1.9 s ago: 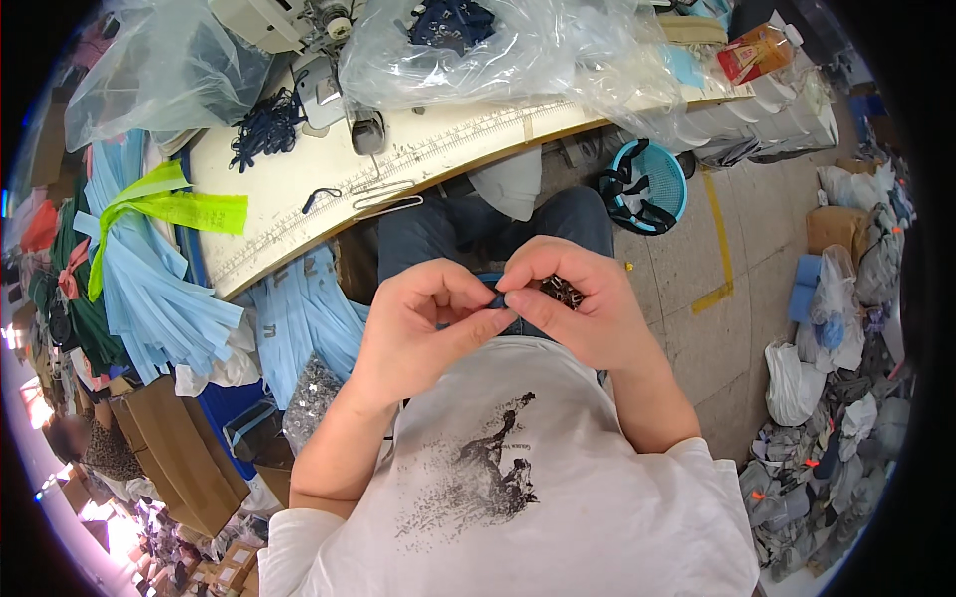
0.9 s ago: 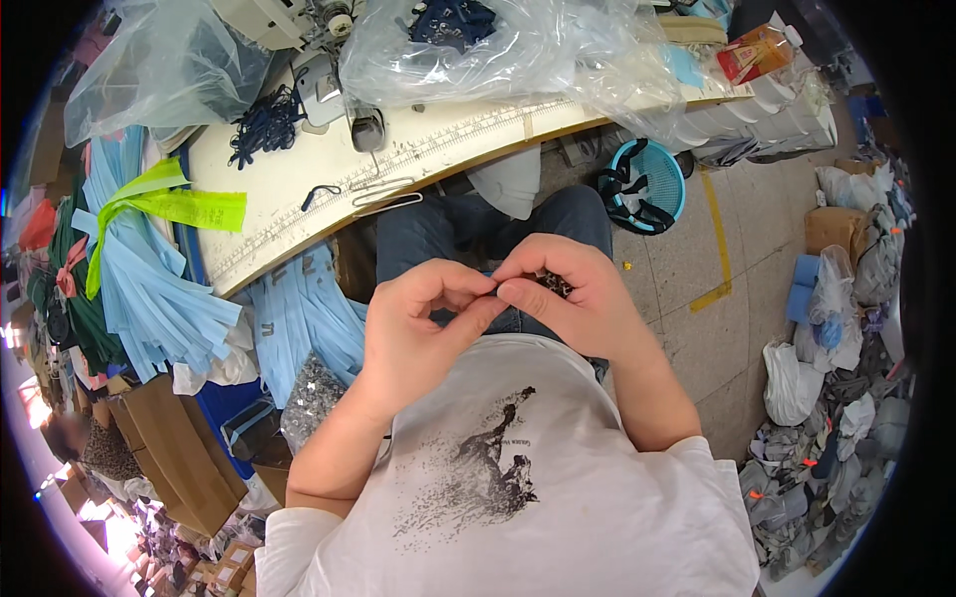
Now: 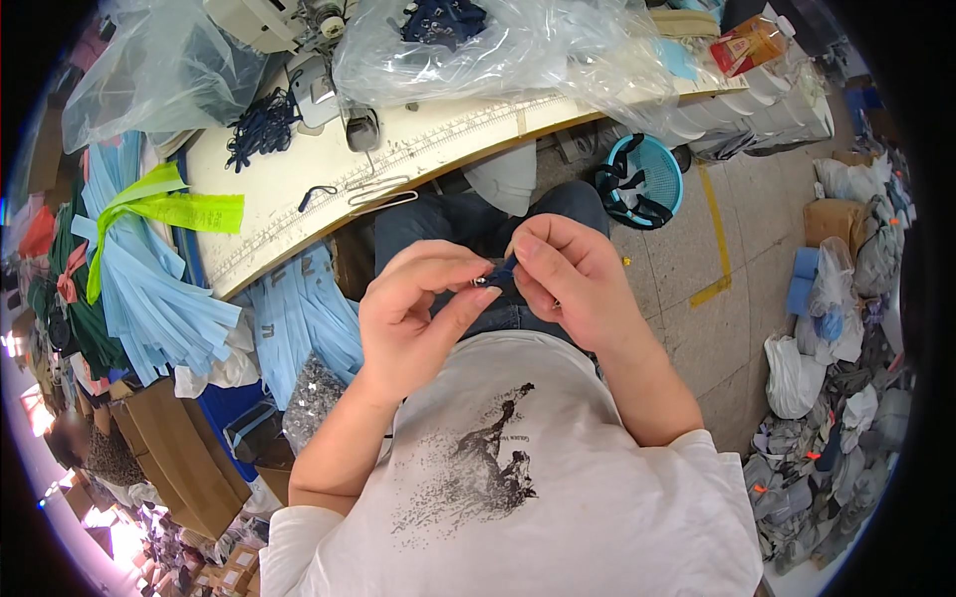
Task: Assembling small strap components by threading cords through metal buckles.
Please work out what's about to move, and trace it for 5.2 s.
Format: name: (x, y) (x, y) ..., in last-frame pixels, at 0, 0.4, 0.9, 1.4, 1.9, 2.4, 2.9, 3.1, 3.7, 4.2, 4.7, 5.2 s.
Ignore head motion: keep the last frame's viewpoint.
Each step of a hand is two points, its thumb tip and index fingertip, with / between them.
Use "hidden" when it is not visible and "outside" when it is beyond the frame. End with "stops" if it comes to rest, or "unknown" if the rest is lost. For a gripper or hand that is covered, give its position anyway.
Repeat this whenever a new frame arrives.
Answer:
navy cord loop: (500, 272) (496, 272) (476, 166) hidden hidden hidden hidden hidden hidden hidden hidden hidden
navy cord loop: (314, 191) (314, 191) (314, 191) (314, 191) (321, 188) (310, 225) (493, 278) (503, 272) (503, 274) (500, 269) (496, 269) (494, 257)
handful of metal buckles: (556, 303) hidden hidden hidden hidden (595, 286) (560, 300) (572, 310) (571, 315) (560, 316) (556, 313) (548, 263)
small metal buckle: (480, 281) (478, 301) hidden hidden hidden hidden hidden hidden hidden hidden hidden hidden
small metal buckle: hidden hidden hidden hidden hidden hidden (532, 267) (526, 274) (525, 269) (516, 269) (505, 265) (501, 253)
left hand: (482, 298)/(482, 267) (479, 317)/(479, 292) (436, 281)/(442, 246) (306, 211)/(293, 195) (318, 197)/(308, 188) (302, 242)/(311, 220) (469, 286)/(481, 264) (482, 290)/(491, 261) (484, 288)/(486, 278) (483, 281)/(480, 277) (481, 279)/(479, 276) (482, 275)/(478, 262)
right hand: (525, 240)/(517, 259) (522, 236)/(509, 251) (508, 140)/(491, 154) (776, 369)/(743, 392) outside (614, 265)/(595, 286) (545, 256)/(513, 268) (541, 259)/(507, 268) (542, 263)/(509, 256) (534, 261)/(513, 260) (526, 259)/(505, 256) (510, 262)/(495, 250)

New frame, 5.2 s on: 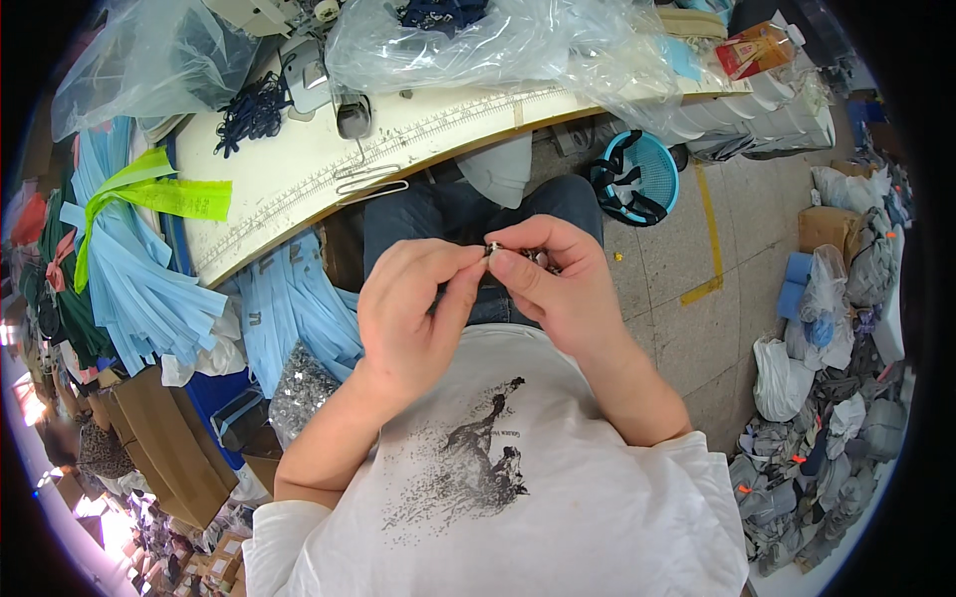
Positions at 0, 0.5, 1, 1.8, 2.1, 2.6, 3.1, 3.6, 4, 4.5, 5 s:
navy cord loop: (485, 252) (484, 255) (482, 275) (498, 280) (490, 272) (503, 252) (505, 258) (487, 196) hidden hidden hidden
handful of metal buckles: (541, 260) (544, 261) (541, 297) (562, 272) (549, 270) hidden hidden hidden (561, 185) (536, 291) (545, 305)
small metal buckle: (493, 248) (489, 249) (479, 272) hidden hidden (485, 271) (487, 288) hidden hidden hidden hidden
left hand: (472, 270)/(468, 257) (473, 268)/(475, 253) (469, 284)/(474, 265) (489, 301)/(485, 280) (482, 290)/(476, 271) (485, 287)/(481, 259) (480, 299)/(491, 274) (452, 279)/(454, 234) (304, 196)/(302, 184) (277, 145)/(264, 135) (253, 160)/(266, 148)
right hand: (501, 258)/(487, 245) (500, 257)/(484, 241) (518, 240)/(500, 237) (514, 279)/(513, 260) (505, 276)/(496, 259) (533, 224)/(519, 225) (530, 224)/(512, 232) (522, 137)/(498, 146) (537, 134)/(519, 126) (519, 251)/(497, 260) (519, 248)/(501, 254)

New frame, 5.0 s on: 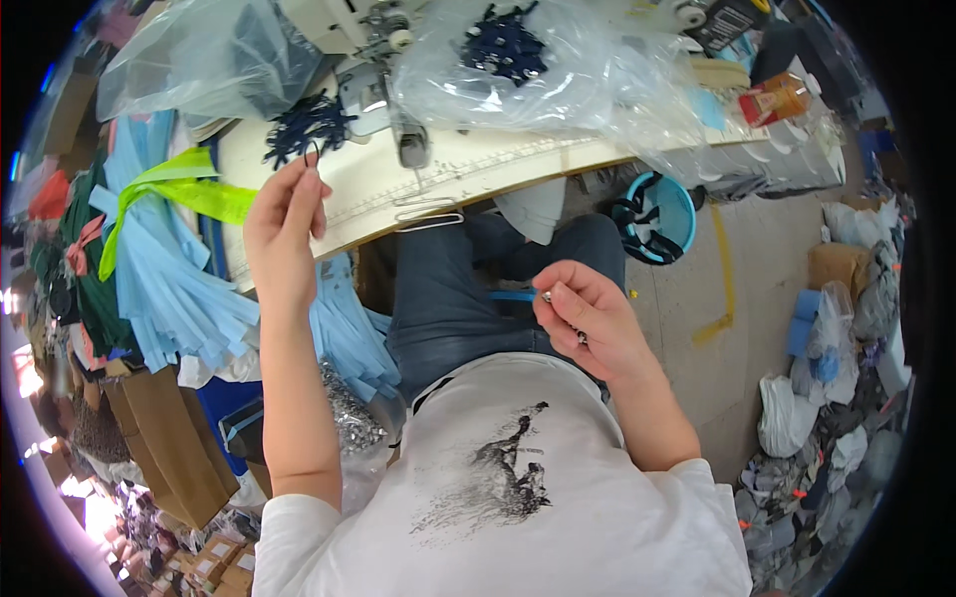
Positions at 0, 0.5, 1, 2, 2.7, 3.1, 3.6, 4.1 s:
navy cord loop: (312, 155) (527, 285) (531, 295) (535, 299) (530, 311) (536, 314) (526, 309) (537, 302)
handful of metal buckles: (581, 337) (590, 337) (587, 307) (588, 308) (593, 302) (596, 298) (593, 310) (596, 310)
small metal buckle: (547, 297) (556, 296) (545, 300) (540, 297) (526, 312) hidden hidden hidden
left hand: (311, 176)/(322, 165) (495, 299)/(509, 288) (518, 305)/(522, 284) (521, 307)/(522, 295) (523, 323)/(526, 297) (528, 338)/(531, 308) (525, 323)/(521, 305) (528, 318)/(521, 298)
right hand: (561, 284)/(544, 289) (579, 287)/(558, 283) (558, 312)/(553, 290) (543, 314)/(549, 295) (569, 282)/(560, 274) (565, 296)/(560, 282) (550, 314)/(548, 303) (552, 308)/(558, 300)

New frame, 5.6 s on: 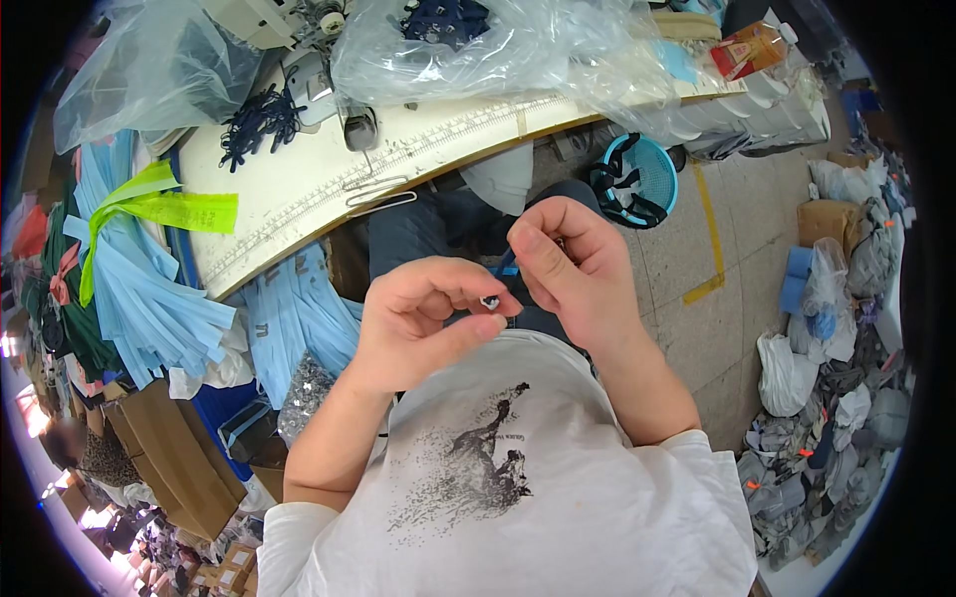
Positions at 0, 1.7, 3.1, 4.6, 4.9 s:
navy cord loop: hidden (248, 166) (499, 266) (490, 257) (491, 267)
handful of metal buckles: (559, 243) (545, 297) (562, 311) (554, 276) (557, 274)
left hand: (490, 318)/(496, 281) (253, 180)/(259, 173) (479, 285)/(485, 277) (472, 273)/(478, 266) (481, 282)/(483, 258)
right hand: (523, 237)/(517, 240) (518, 250)/(490, 250) (540, 253)/(503, 254) (507, 261)/(487, 253) (510, 259)/(490, 259)

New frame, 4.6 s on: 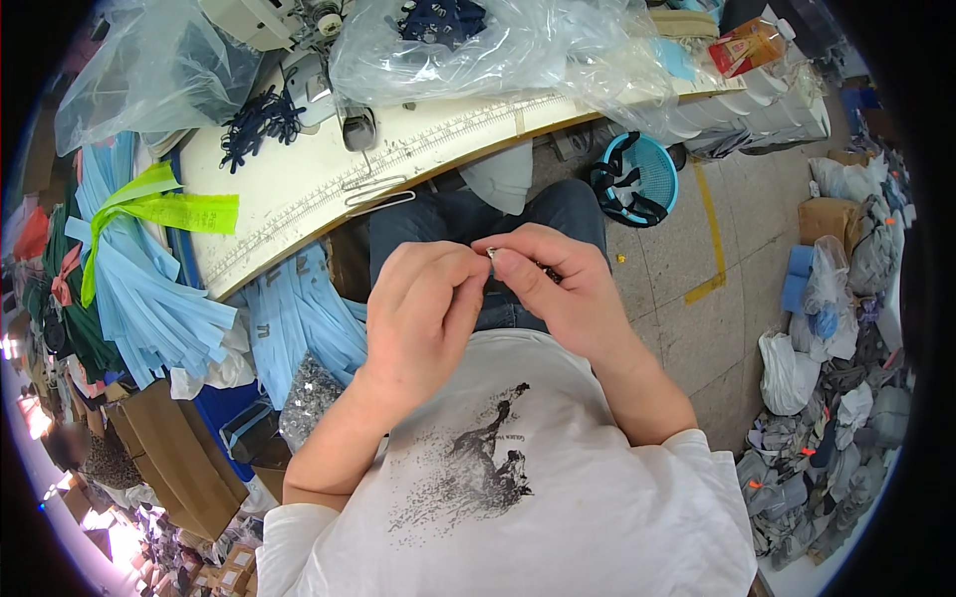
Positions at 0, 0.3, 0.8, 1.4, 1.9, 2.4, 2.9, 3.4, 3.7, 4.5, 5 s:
navy cord loop: (487, 255) (488, 265) (486, 278) (498, 259) (490, 259) (488, 265) (506, 255) (505, 254) (480, 253) hidden hidden
handful of metal buckles: (551, 273) (553, 271) (557, 269) (562, 265) (551, 263) (554, 265) (570, 281) hidden hidden (510, 320) hidden
small metal buckle: (491, 254) (492, 261) (486, 277) hidden hidden (475, 269) (483, 279) (492, 291) (470, 293) hidden hidden
left hand: (470, 272)/(474, 264) (479, 280)/(480, 256) (488, 294)/(480, 262) (482, 281)/(484, 263) (471, 274)/(473, 254) (484, 284)/(475, 245) (483, 295)/(483, 270) (483, 304)/(496, 276) (456, 298)/(465, 278) (284, 149)/(276, 148) (200, 185)/(201, 182)
right hand: (504, 259)/(484, 252) (507, 257)/(487, 258) (518, 245)/(502, 254) (515, 254)/(508, 252) (503, 266)/(501, 259) (506, 269)/(506, 261) (540, 227)/(526, 231) (524, 223)/(518, 228) (499, 216)/(494, 222) (491, 291)/(481, 291) (596, 528)/(580, 522)

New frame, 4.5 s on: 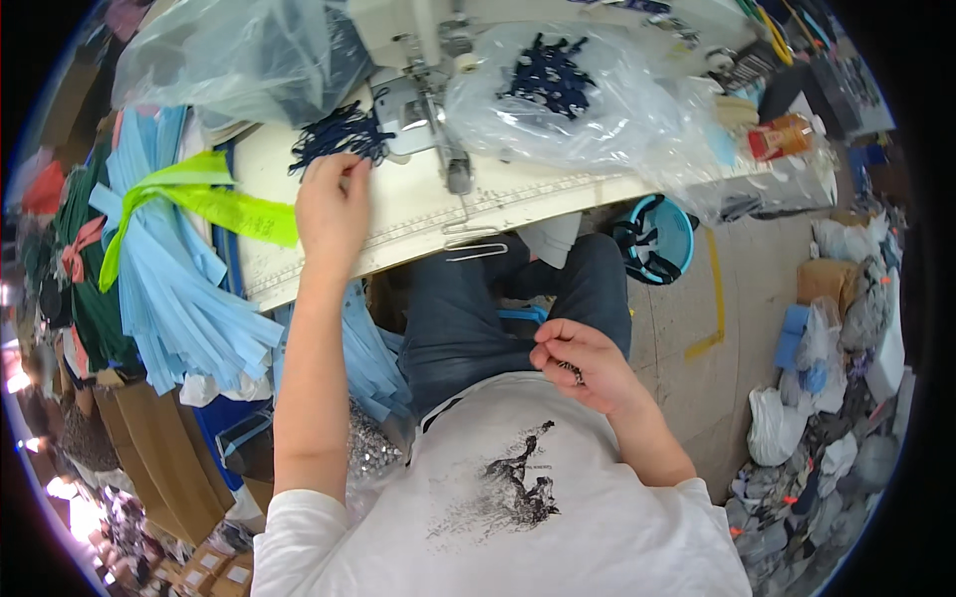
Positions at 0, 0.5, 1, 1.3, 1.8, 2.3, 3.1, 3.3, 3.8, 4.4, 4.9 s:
navy cord loop: hidden (312, 193) (437, 364) (561, 430) (557, 389) (552, 349) (574, 385) (588, 378) (592, 359) (569, 347) (556, 349)
handful of metal buckles: (569, 370) hidden hidden hidden (637, 415) (626, 388) (630, 372) (635, 369) (649, 371) (626, 361) (612, 358)
small metal buckle: hidden hidden hidden hidden hidden (606, 352) (596, 371) (598, 368) (603, 359) (574, 345) (561, 347)
left hand: (367, 168)/(357, 165) (280, 186)/(279, 183) (414, 358)/(416, 336) (547, 437)/(543, 423) (579, 409)/(586, 391) (546, 368)/(552, 354) (562, 390)/(565, 386) (570, 387)/(574, 385) (575, 368)/(585, 362) (553, 359)/(563, 347) (544, 356)/(546, 351)
right hand: (554, 343)/(546, 342) (663, 537)/(647, 535) outside (642, 488)/(634, 455) (606, 412)/(597, 402) (620, 349)/(596, 340) (603, 379)/(596, 358) (605, 377)/(599, 359) (604, 372)/(607, 351) (578, 359)/(579, 339) (564, 364)/(564, 339)

